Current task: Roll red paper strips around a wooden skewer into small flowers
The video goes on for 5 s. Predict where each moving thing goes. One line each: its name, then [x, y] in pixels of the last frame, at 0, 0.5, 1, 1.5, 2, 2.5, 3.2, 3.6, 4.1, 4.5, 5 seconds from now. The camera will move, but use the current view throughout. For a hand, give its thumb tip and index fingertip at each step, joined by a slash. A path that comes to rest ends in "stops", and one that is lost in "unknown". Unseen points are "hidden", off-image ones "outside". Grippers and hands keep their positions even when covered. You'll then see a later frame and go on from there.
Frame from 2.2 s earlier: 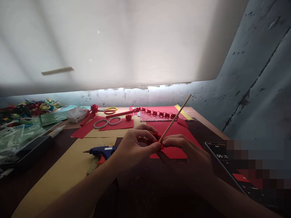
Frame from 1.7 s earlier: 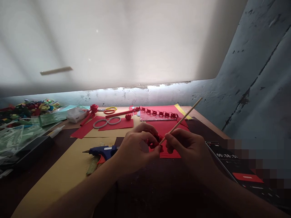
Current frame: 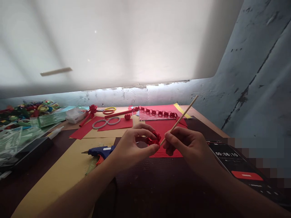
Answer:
wooden skewer: [179, 121] [179, 120] [181, 122] [179, 115] [162, 136] [157, 144] [156, 151] [155, 151] [174, 134] [189, 119] [177, 127]
left hand: [161, 146]/[161, 143] [160, 145]/[159, 147] [158, 147]/[158, 147] [158, 147]/[160, 143] [159, 140]/[162, 140] [161, 140]/[159, 143] [159, 138]/[157, 144] [160, 138]/[158, 142] [160, 139]/[159, 143] [160, 142]/[161, 145] [158, 141]/[162, 147]
right hand: [163, 134]/[166, 143] [164, 134]/[163, 141] [165, 133]/[163, 139] [173, 136]/[170, 139] [158, 144]/[157, 138] [160, 144]/[157, 138] [162, 144]/[159, 139] [163, 145]/[160, 140] [171, 135]/[162, 132] [176, 122]/[169, 130] [166, 128]/[165, 130]

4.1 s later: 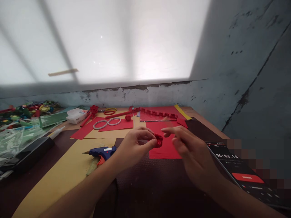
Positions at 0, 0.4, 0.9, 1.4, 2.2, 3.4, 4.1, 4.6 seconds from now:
wooden skewer: [174, 135] [190, 121] [178, 128] [178, 128] [177, 128] [171, 119] [169, 118] [171, 115]
curled red paper strip: [158, 140] [159, 142] [159, 143] [159, 145] [160, 151] [159, 143] stops
left hand: [160, 140]/[160, 144] [161, 142]/[161, 146] [159, 142]/[163, 148] [159, 145]/[161, 150] [161, 149]/[164, 153] [159, 141]/[161, 146] stops
right hand: [172, 136]/[163, 133] [177, 123]/[170, 131] [167, 129]/[166, 131] [166, 130]/[166, 134] [166, 132]/[165, 133] [161, 146]/[160, 143] [162, 146]/[161, 142] [163, 146]/[162, 141]

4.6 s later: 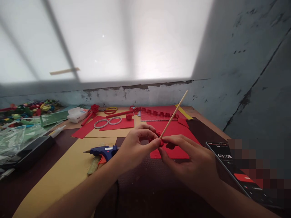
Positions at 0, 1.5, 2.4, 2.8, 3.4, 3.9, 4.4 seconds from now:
wooden skewer: [173, 115] [186, 121] [166, 107] [168, 109] [172, 113] stops
curled red paper strip: [160, 141] [158, 138] [155, 132] [158, 136] [161, 139] stops
left hand: [163, 139]/[161, 144] [159, 143]/[161, 146] [156, 134]/[157, 137] [160, 136]/[159, 140] [163, 138]/[164, 143] [162, 137]/[165, 143] [162, 138]/[166, 144]
right hand: [164, 146]/[163, 141] [168, 134]/[163, 138] [167, 133]/[164, 131] [160, 145]/[161, 135] [161, 143]/[162, 142] stops

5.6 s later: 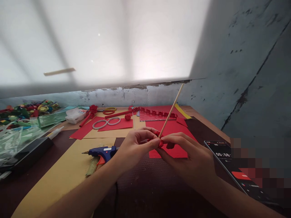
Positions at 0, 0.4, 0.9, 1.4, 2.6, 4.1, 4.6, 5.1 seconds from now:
wooden skewer: [171, 111] [171, 111] [164, 110] [167, 111] [158, 110] [153, 112] [158, 113] [158, 111]
left hand: [163, 139]/[163, 144] [162, 139]/[162, 144] [161, 137]/[164, 145] [163, 140]/[161, 145] [160, 139]/[162, 146] [159, 140]/[163, 147] [161, 144]/[158, 147] [162, 142]/[156, 148]

